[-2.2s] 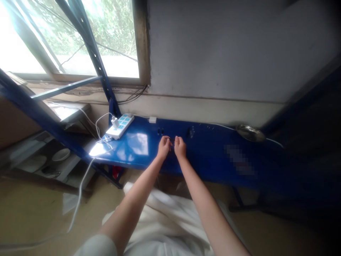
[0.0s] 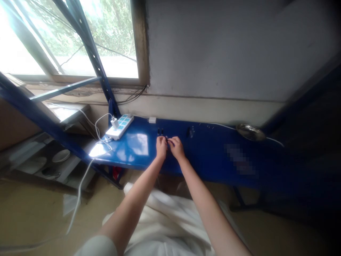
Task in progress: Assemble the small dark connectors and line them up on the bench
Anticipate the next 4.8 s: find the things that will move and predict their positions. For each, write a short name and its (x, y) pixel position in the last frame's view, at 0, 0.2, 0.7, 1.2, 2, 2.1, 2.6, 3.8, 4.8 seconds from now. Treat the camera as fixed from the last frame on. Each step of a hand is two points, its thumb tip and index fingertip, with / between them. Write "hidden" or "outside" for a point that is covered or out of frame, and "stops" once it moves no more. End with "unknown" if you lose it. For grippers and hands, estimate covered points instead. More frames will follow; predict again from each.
small dark connector sleeve: (167, 141) (168, 141) (172, 140) (187, 137) stops
small silver connector insert: (170, 140) hidden hidden hidden hidden (191, 139) (192, 139) (192, 136) (192, 136)
right hand: (169, 141)/(167, 141) (168, 142)/(166, 141) (173, 140)/(173, 141) (187, 139)/(187, 140) (188, 140)/(188, 139) (190, 140)/(190, 139) (191, 140)/(191, 140) (178, 139)/(177, 139) (177, 139)/(176, 138)

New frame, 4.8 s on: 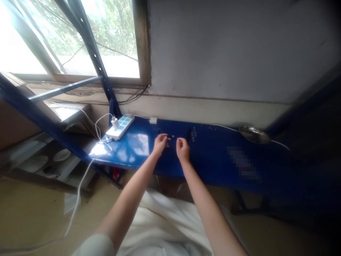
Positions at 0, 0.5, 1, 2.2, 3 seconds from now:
small dark connector sleeve: (169, 137) (172, 141) (170, 143) (165, 142) (188, 143)
small silver connector insert: (173, 137) (175, 141) (174, 143) (171, 142) (195, 145)
left hand: (168, 136)/(168, 135) (171, 141)/(171, 140) (169, 140)/(169, 144) (165, 137)/(164, 140) (186, 142)/(185, 143)
right hand: (178, 140)/(177, 140) (176, 140)/(176, 145) (176, 141)/(176, 145) (174, 143)/(171, 141) (194, 145)/(194, 145)

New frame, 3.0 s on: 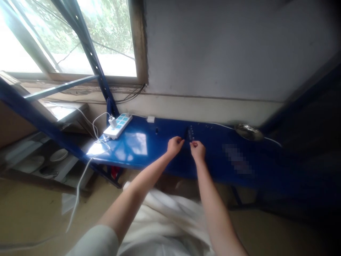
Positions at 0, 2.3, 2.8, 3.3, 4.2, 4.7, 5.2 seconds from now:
small silver connector insert: (191, 143) (195, 149) (190, 147) (192, 141) stops
right hand: (191, 143)/(191, 143) (206, 156)/(203, 150) (199, 149)/(191, 149) (192, 142)/(192, 142) (202, 146)/(204, 146) (196, 141)/(198, 142) (188, 141)/(189, 142)

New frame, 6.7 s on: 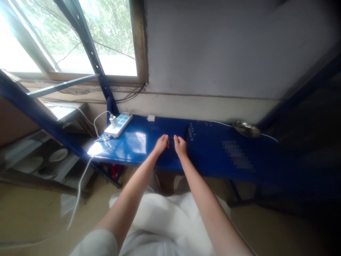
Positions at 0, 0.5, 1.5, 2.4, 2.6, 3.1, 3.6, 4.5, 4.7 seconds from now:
small dark connector sleeve: (169, 139) (170, 139) (166, 139) (165, 138) (165, 138) (167, 139) (183, 143) (186, 143) (187, 142)
small silver connector insert: (173, 139) (174, 139) (169, 140) (169, 140) (169, 140) (173, 141) (192, 142) stops
left hand: (168, 135)/(168, 142) (169, 136)/(170, 140) (166, 134)/(166, 137) (165, 133)/(163, 138) (164, 133)/(162, 137) (167, 136)/(165, 139) (183, 144)/(181, 144) (187, 145)/(184, 140) (185, 148)/(189, 140)
right hand: (175, 136)/(177, 144) (176, 136)/(177, 144) (171, 139)/(168, 138) (170, 141)/(168, 140) (170, 141)/(168, 141) (173, 141)/(172, 139) (191, 142)/(192, 143) stops

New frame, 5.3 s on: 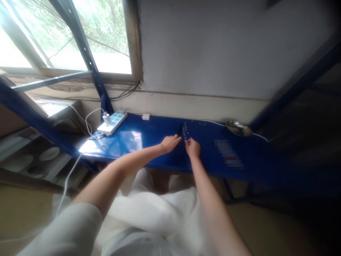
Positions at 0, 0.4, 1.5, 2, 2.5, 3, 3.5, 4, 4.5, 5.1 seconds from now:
small dark connector sleeve: (180, 139) (179, 139) (156, 129) (157, 129) (161, 130) (162, 130) (164, 131) (161, 131) (158, 126) (155, 128)
small silver connector insert: (186, 141) (186, 141) (161, 128) (161, 131) (164, 133) hidden hidden hidden hidden hidden
left hand: (174, 142)/(181, 139) (173, 142)/(178, 141) (153, 131)/(154, 130) (153, 131)/(154, 128) (158, 134)/(162, 126) (159, 135)/(163, 126) (159, 135)/(163, 126) (162, 134)/(162, 132) (159, 128)/(158, 128) (156, 131)/(155, 131)
right hand: (187, 141)/(186, 142) (186, 141)/(186, 143) (164, 132)/(163, 130) (163, 134)/(162, 132) stops

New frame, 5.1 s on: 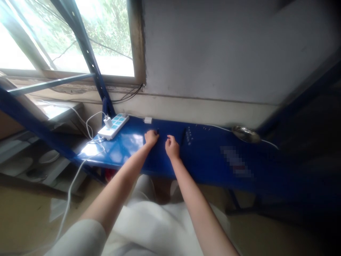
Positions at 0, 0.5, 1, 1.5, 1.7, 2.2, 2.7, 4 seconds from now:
small dark connector sleeve: (183, 142) (183, 142) (183, 142) (183, 142) (181, 142) (173, 141) (173, 139) (175, 142)
small silver connector insert: (189, 143) (189, 143) (189, 143) (189, 143) (190, 144) (187, 145) (183, 142) (177, 143)
left hand: (158, 135)/(157, 135) (158, 135)/(157, 136) (167, 136)/(168, 137) (180, 145)/(184, 138) (180, 145)/(181, 140) (172, 141)/(171, 141) (171, 139)/(170, 139) (174, 141)/(175, 139)
right hand: (169, 140)/(167, 136) (169, 140)/(167, 136) (173, 137)/(173, 134) (198, 142)/(199, 139) (193, 146)/(193, 142) (187, 145)/(189, 144) (184, 142)/(184, 143) (176, 144)/(177, 145)

